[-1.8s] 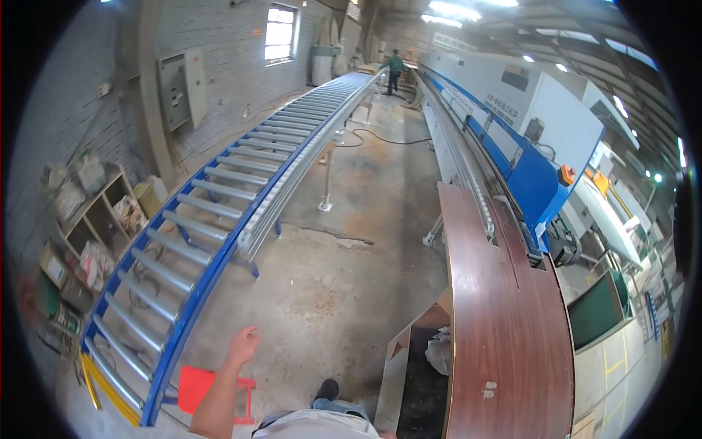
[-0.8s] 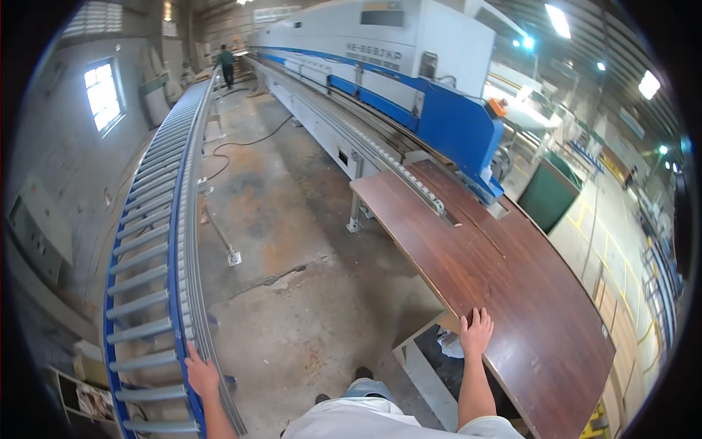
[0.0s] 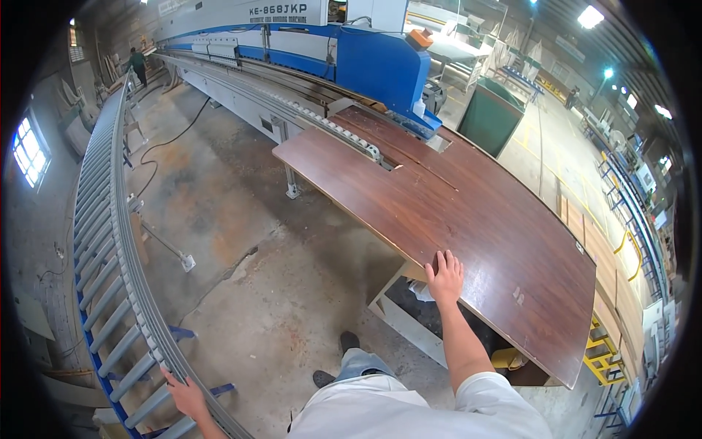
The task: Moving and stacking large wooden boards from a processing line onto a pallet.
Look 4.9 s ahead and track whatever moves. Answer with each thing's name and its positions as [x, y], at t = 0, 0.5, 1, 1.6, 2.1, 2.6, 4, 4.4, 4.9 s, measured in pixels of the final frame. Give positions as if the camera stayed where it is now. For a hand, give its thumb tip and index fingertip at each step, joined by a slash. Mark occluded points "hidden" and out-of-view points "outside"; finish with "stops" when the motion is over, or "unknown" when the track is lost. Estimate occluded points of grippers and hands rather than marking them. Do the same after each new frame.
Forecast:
left hand: [185, 382]/[160, 369] [186, 381]/[162, 370] [181, 377]/[162, 369] [418, 401]/[409, 392] [429, 399]/[423, 391] [400, 428]/[396, 421] [401, 438]/[401, 436] outside outside
right hand: [429, 265]/[442, 252] [428, 266]/[442, 251] [423, 268]/[438, 251] [475, 427]/[473, 426] outside outside [462, 398]/[462, 395] [457, 407]/[457, 404] [448, 408]/[447, 404]

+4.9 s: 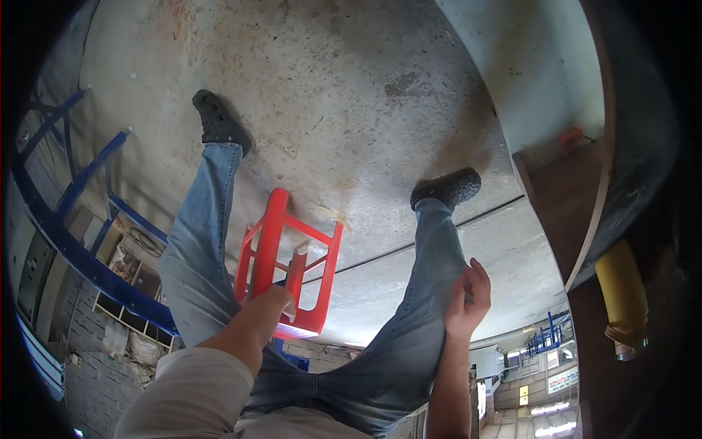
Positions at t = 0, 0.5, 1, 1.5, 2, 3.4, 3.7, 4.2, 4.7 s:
red plastic stool: [287, 267] [332, 256] [346, 241] [338, 291] hidden hidden [337, 341] stops
left hand: [290, 323]/[282, 312] [370, 309]/[351, 285] [364, 273]/[353, 255] [333, 270]/[326, 248] [341, 255]/[336, 231] [355, 241]/[354, 223] [357, 244]/[356, 226] [355, 228]/[355, 217] [354, 229]/[354, 217]
right hand: [460, 284]/[466, 268] [486, 260]/[494, 244] [522, 227]/[531, 212] [473, 237]/[485, 207] [439, 268]/[450, 242] [463, 297]/[469, 279] stops

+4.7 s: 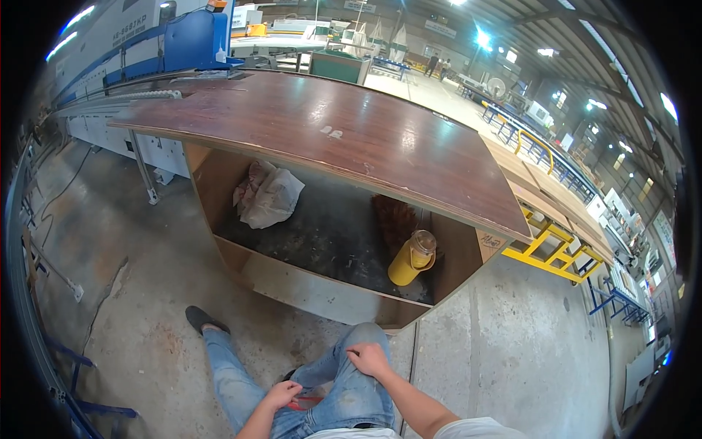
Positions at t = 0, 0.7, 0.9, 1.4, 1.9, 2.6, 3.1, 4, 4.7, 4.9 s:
left hand: [300, 388]/[301, 389] [296, 385]/[297, 388] [294, 385]/[295, 387] [291, 390]/[290, 387] [304, 393]/[301, 390] [312, 393]/[308, 391] [311, 395]/[307, 392] [214, 353]/[206, 349] [218, 357]/[209, 356] [218, 357]/[209, 355]
right hand: [350, 353]/[349, 350] [423, 185]/[417, 178] [435, 147]/[435, 144] [430, 166]/[427, 165] [430, 166]/[428, 164] [415, 159]/[416, 151] [401, 143]/[405, 137] [409, 145]/[408, 143] [381, 133]/[383, 127] [380, 134]/[381, 131]

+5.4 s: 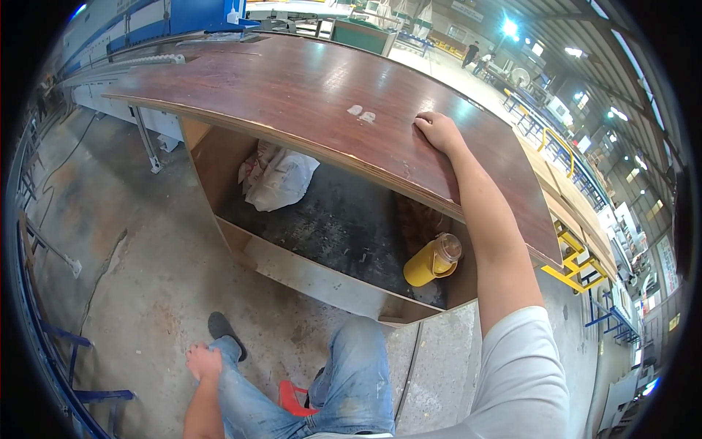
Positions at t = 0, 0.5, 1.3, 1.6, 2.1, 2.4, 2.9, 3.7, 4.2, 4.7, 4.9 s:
right hand: [419, 120]/[419, 117] [406, 134]/[407, 122] [427, 133]/[419, 131] [429, 135]/[421, 132] [429, 134]/[428, 136] [437, 135]/[434, 133] unknown

